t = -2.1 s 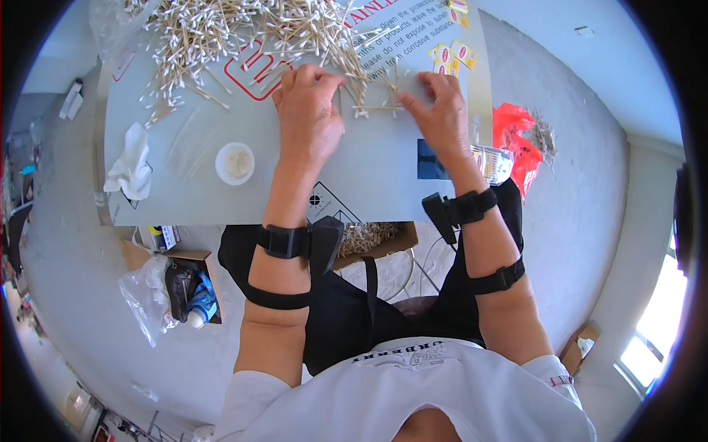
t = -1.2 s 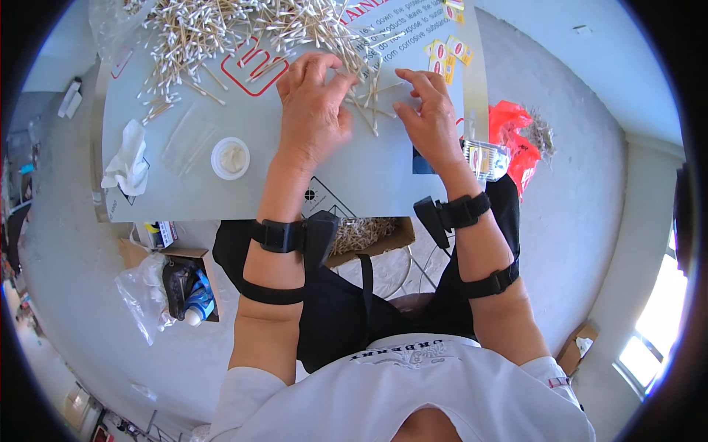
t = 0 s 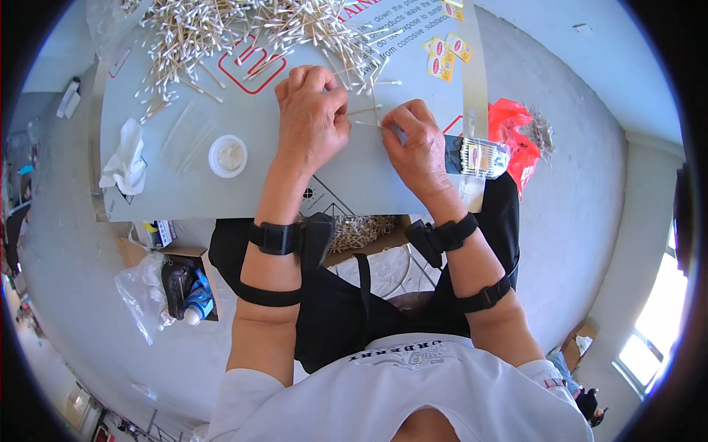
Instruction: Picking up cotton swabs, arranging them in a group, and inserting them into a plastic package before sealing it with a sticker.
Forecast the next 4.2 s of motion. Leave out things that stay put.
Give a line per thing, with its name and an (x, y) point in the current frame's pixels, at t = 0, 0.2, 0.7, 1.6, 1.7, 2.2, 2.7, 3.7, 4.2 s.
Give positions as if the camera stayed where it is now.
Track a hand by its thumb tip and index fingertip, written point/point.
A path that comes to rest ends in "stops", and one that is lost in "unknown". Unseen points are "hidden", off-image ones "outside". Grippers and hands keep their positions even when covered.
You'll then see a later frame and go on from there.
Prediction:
bunch of wooden cotton swabs: (365, 119) (368, 127) (382, 129) (377, 135) (377, 134) (377, 132) (377, 130) (380, 143) (380, 143)
left hand: (334, 115)/(338, 113) (340, 118)/(343, 119) (371, 135)/(365, 122) (364, 141)/(360, 119) (361, 141)/(359, 114) (348, 137)/(354, 115) (335, 137)/(342, 125) (354, 138)/(356, 127) (324, 113)/(337, 100)
right hand: (386, 133)/(390, 124) (389, 138)/(393, 130) (396, 124)/(400, 111) (396, 116)/(400, 106) (398, 117)/(402, 108) (387, 85)/(381, 78) (423, 142)/(425, 138) (394, 153)/(394, 136) (351, 84)/(353, 65)

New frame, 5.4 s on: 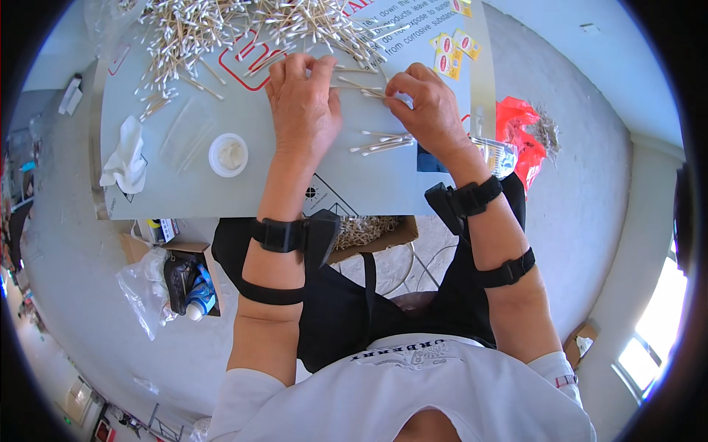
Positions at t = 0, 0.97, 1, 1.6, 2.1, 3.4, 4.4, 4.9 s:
left hand: (328, 90)/(335, 63) (350, 103)/(349, 95) (352, 106)/(350, 95) (362, 116)/(360, 103) (362, 118)/(362, 88) (338, 92)/(352, 67) (314, 77)/(310, 70) (316, 78)/(312, 68)
right hand: (391, 102)/(393, 94) (394, 88)/(403, 82) (391, 82)/(402, 75) (408, 88)/(413, 89) (396, 101)/(396, 89) (364, 63)/(377, 48) (411, 75)/(415, 76) (402, 91)/(413, 88)

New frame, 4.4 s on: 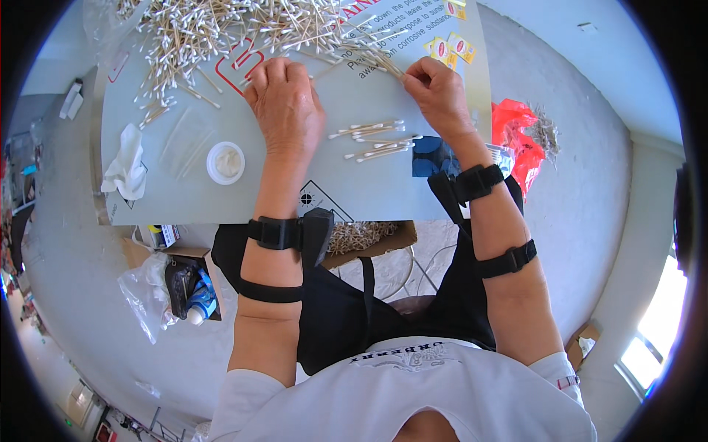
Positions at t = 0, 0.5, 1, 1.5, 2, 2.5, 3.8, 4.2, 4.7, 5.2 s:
bunch of wooden cotton swabs: (376, 141) (376, 141) (376, 141) (376, 141) (403, 144) (407, 158) (419, 161) (451, 165) (456, 164) (440, 159)
left hand: (309, 84)/(305, 78) (312, 86)/(307, 75) (352, 108)/(360, 95) (360, 111)/(370, 96) (380, 142)/(377, 105) (387, 157)/(382, 113) (403, 168)/(380, 118) (407, 167)/(403, 118) (399, 160)/(403, 120) (380, 148)/(385, 143)
right hand: (405, 80)/(410, 81) (397, 96)/(408, 94) (396, 98)/(397, 95) (391, 82)/(397, 72) (427, 106)/(418, 93) (417, 121)/(414, 97) (436, 118)/(422, 97) (456, 126)/(437, 105) (451, 121)/(435, 104) (417, 143)/(419, 138)

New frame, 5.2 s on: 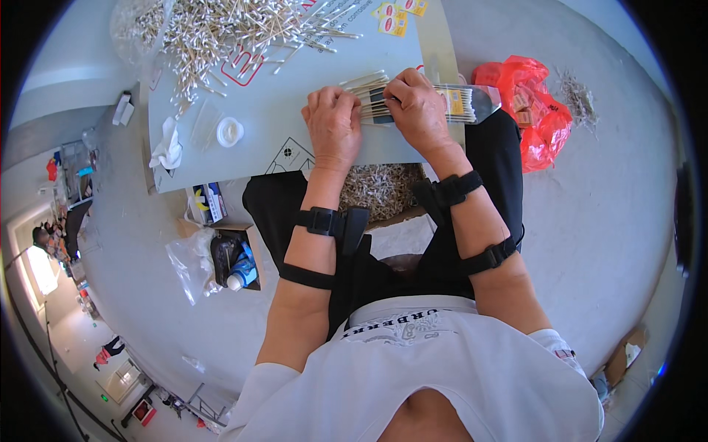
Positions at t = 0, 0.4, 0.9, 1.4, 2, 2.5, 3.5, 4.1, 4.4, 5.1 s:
bunch of wooden cotton swabs: (372, 97) (374, 99) (381, 100) (381, 103) (381, 105) (381, 109) (379, 103) (384, 104) (395, 102) (408, 102)
left hand: (357, 109)/(357, 103) (357, 109)/(357, 104) (359, 96)/(361, 81) (391, 125)/(359, 86) (392, 124)/(359, 86) (393, 127)/(357, 91) (348, 86)/(330, 68) (379, 103)/(357, 71) (369, 79)/(358, 59) (414, 123)/(393, 80)
right hand: (390, 99)/(389, 93) (394, 101)/(394, 101) (401, 95)/(400, 84) (397, 81)/(391, 66) (381, 85)/(383, 81) (382, 84)/(386, 80) (397, 76)/(390, 60) (412, 77)/(402, 62) (418, 75)/(405, 61) (422, 115)/(414, 81)

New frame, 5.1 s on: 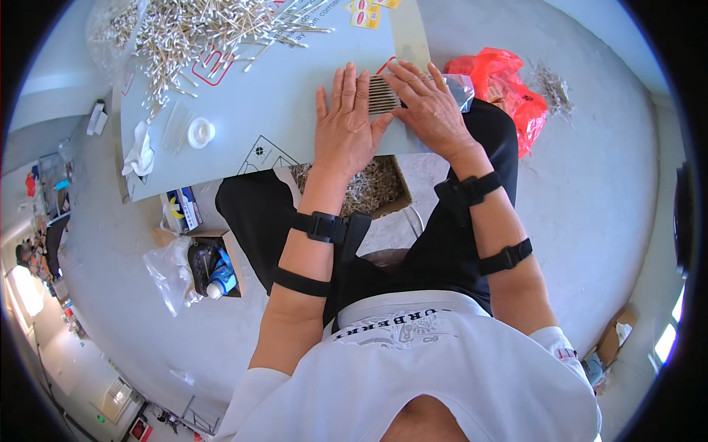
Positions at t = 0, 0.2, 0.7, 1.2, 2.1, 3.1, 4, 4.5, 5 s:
clear plastic swab package with yellow label: (456, 91) (452, 91) (423, 93) (426, 94) (439, 89) (414, 84) (372, 68) stops
bunch of wooden cotton swabs: (382, 94) (381, 95) (391, 94) (391, 94) (410, 94) hidden hidden hidden hidden
bunch of wooden cotton swabs: hidden hidden hidden hidden hidden hidden (292, 36) (329, 77) (326, 87)
left hand: (388, 115)/(365, 72) (389, 119)/(369, 75) (396, 121)/(379, 75) (393, 87)/(367, 53) (385, 56)/(391, 43) (299, 89)/(293, 77) (299, 88)/(298, 79) (301, 94)/(290, 64) (315, 103)/(310, 82)
right hand: (396, 107)/(387, 73) (393, 109)/(388, 79) (420, 89)/(426, 62) (451, 77)/(450, 68) (440, 72)/(431, 77) (444, 64)/(454, 58) (307, 42)/(313, 38) (339, 84)/(342, 77) (318, 41)/(330, 36)

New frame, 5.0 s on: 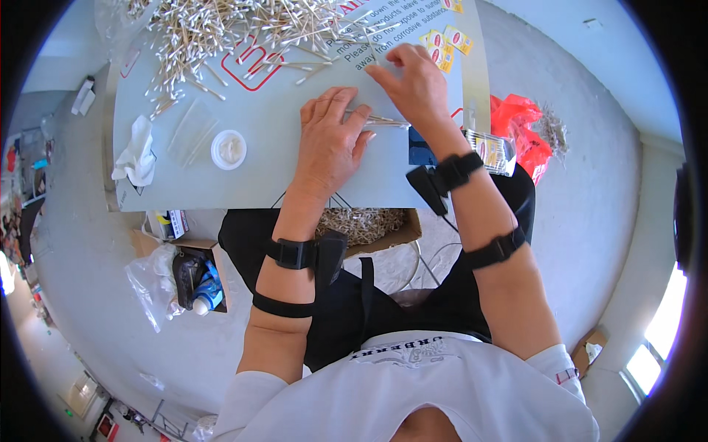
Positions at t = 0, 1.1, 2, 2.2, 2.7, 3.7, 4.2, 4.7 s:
bunch of wooden cotton swabs: (383, 122) (388, 132) (384, 138) (387, 137) (386, 136) (381, 132) (383, 131) (370, 126)
left hand: (367, 136)/(367, 111) (390, 163)/(380, 110) (392, 156)/(374, 97) (392, 155)/(374, 95) (389, 156)/(376, 100) (377, 154)/(365, 103) (378, 154)/(367, 107) (336, 122)/(339, 93)
right hand: (380, 66)/(392, 63) (316, 76)/(307, 53) (379, 91)/(384, 86) (381, 95)/(385, 92) (335, 71)/(342, 69) (401, 106)/(402, 100) (346, 62)/(347, 57) (389, 95)/(392, 96)

